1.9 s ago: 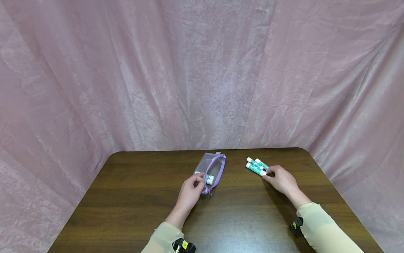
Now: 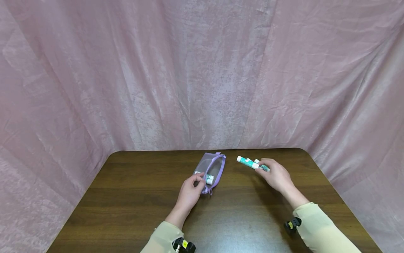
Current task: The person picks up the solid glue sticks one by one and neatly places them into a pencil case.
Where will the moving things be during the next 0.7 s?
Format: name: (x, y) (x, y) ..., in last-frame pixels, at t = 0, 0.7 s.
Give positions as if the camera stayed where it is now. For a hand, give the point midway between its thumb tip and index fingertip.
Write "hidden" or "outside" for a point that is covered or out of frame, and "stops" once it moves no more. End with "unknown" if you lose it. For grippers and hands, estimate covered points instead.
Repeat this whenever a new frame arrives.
green and white glue stick: (247, 162) (238, 163)
right hand: (254, 167) (245, 167)

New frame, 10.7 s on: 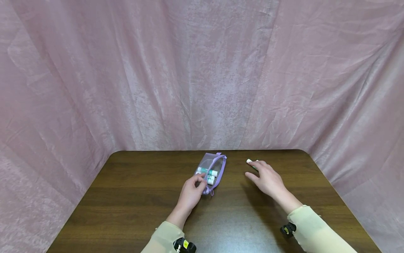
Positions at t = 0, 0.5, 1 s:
right hand: (245, 167) (251, 167) (256, 168)

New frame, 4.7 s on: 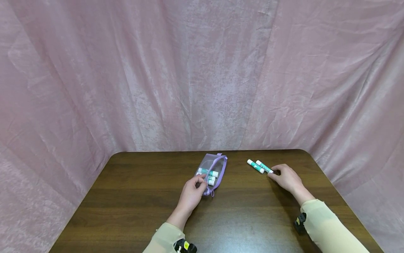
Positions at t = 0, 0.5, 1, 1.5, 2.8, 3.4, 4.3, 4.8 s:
green and white glue stick: (264, 167) (265, 167) (264, 167) (265, 167) (266, 166) (266, 165) (261, 162) (256, 162)

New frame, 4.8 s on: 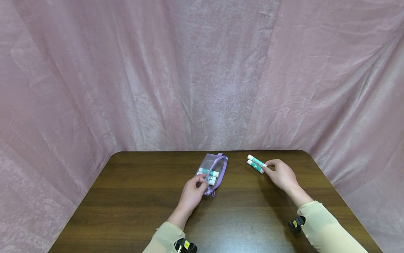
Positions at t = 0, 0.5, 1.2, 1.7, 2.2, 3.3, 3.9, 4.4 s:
green and white glue stick: (257, 162) (251, 162) (243, 164) (238, 166) (234, 168) (224, 169) (222, 169) (219, 169)
right hand: (261, 166) (256, 167) (249, 168) (244, 171) (238, 172) (230, 172) (227, 171) (223, 171)

